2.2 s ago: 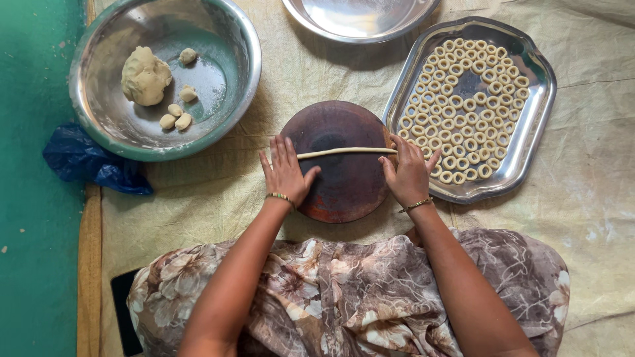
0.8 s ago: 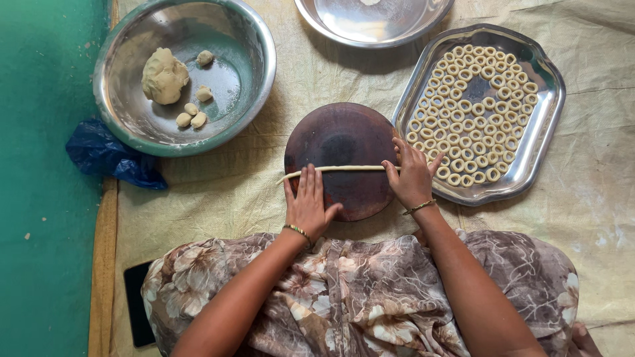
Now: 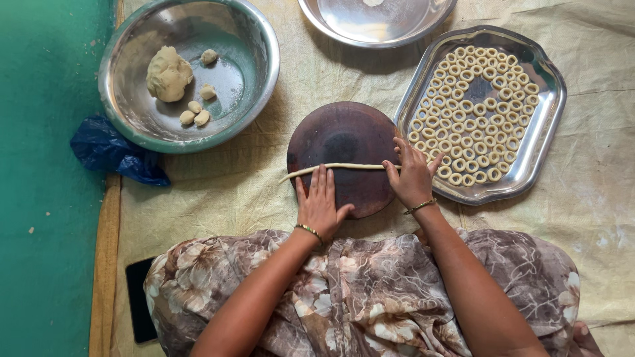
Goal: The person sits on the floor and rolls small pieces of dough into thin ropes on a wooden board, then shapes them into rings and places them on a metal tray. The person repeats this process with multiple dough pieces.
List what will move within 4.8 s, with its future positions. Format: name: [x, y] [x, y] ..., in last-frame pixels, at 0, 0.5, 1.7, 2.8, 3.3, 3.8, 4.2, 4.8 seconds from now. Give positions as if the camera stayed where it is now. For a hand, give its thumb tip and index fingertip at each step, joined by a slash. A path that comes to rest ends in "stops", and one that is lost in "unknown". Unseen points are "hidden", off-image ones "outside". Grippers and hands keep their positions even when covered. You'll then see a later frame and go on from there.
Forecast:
long dough rope: [342, 166] [344, 159] [347, 164] [354, 181] [366, 174] [369, 166] [356, 163] [329, 173]
short curved dough rope: hidden hidden hidden hidden [335, 161] [321, 143] stops
left hand: [352, 203]/[328, 169] [351, 198]/[326, 163] [334, 180]/[323, 154] [354, 186]/[346, 181] [343, 147]/[345, 146] [325, 165]/[315, 141] [342, 173]/[341, 164] [378, 192]/[356, 156]
right hand: [384, 163]/[396, 139] [385, 163]/[398, 139] [385, 164]/[395, 144] [357, 186]/[355, 180] [361, 177]/[361, 171] [368, 163]/[366, 157] [379, 157]/[379, 146] [394, 150]/[400, 140]

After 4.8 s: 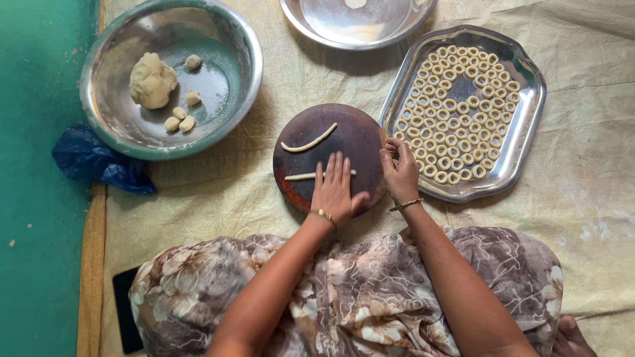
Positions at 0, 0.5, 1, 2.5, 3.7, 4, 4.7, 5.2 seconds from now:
long dough rope: [317, 176] [316, 169] [324, 190] [340, 179] [335, 184] [335, 187] [326, 200] [334, 195]
left hand: [367, 193]/[344, 158] [367, 172]/[342, 141] [366, 227]/[350, 191] [346, 196]/[320, 165] [290, 178]/[267, 167] [289, 178]/[271, 168] [315, 202]/[302, 165] [275, 170]/[262, 165]
right hand: [382, 151]/[387, 141] [381, 152]/[388, 141] [382, 151]/[389, 140] [346, 185]/[358, 153] [317, 168]/[326, 136] [313, 178]/[320, 144] [337, 184]/[302, 179] [336, 189]/[349, 159]

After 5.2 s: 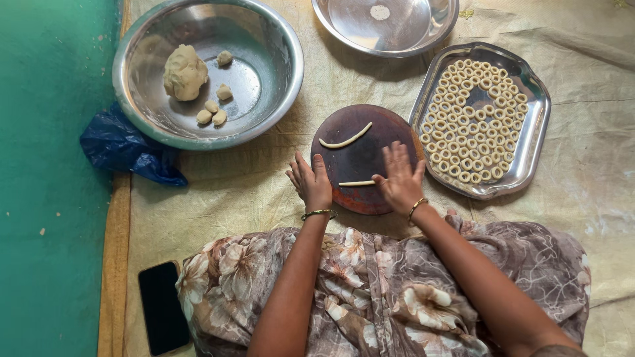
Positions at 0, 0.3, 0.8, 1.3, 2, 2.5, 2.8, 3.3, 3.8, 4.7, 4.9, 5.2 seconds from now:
long dough rope: [371, 182] [370, 174] [368, 174] [374, 181] [375, 184] [376, 175] [369, 161] [373, 179] [375, 164] [379, 184] [377, 184] [369, 175]
left hand: [318, 156]/[296, 153] [323, 160]/[306, 162] [334, 162]/[310, 159] [337, 162]/[312, 157] [341, 162]/[316, 156] [340, 162]/[314, 157] [339, 159]/[313, 157] [328, 154]/[311, 155] [322, 144]/[298, 136] [350, 186]/[351, 186] [349, 180]/[351, 181] [337, 174]/[342, 171]
right hand: [375, 177]/[385, 149] [373, 166]/[382, 139] [371, 163]/[379, 134] [378, 167]/[386, 138] [385, 168]/[390, 141] [353, 169]/[357, 138] [352, 136]/[361, 106] [345, 186]/[349, 152] [328, 153]/[333, 119] [406, 188]/[404, 176] [406, 180]/[407, 176] [405, 177]/[406, 165]

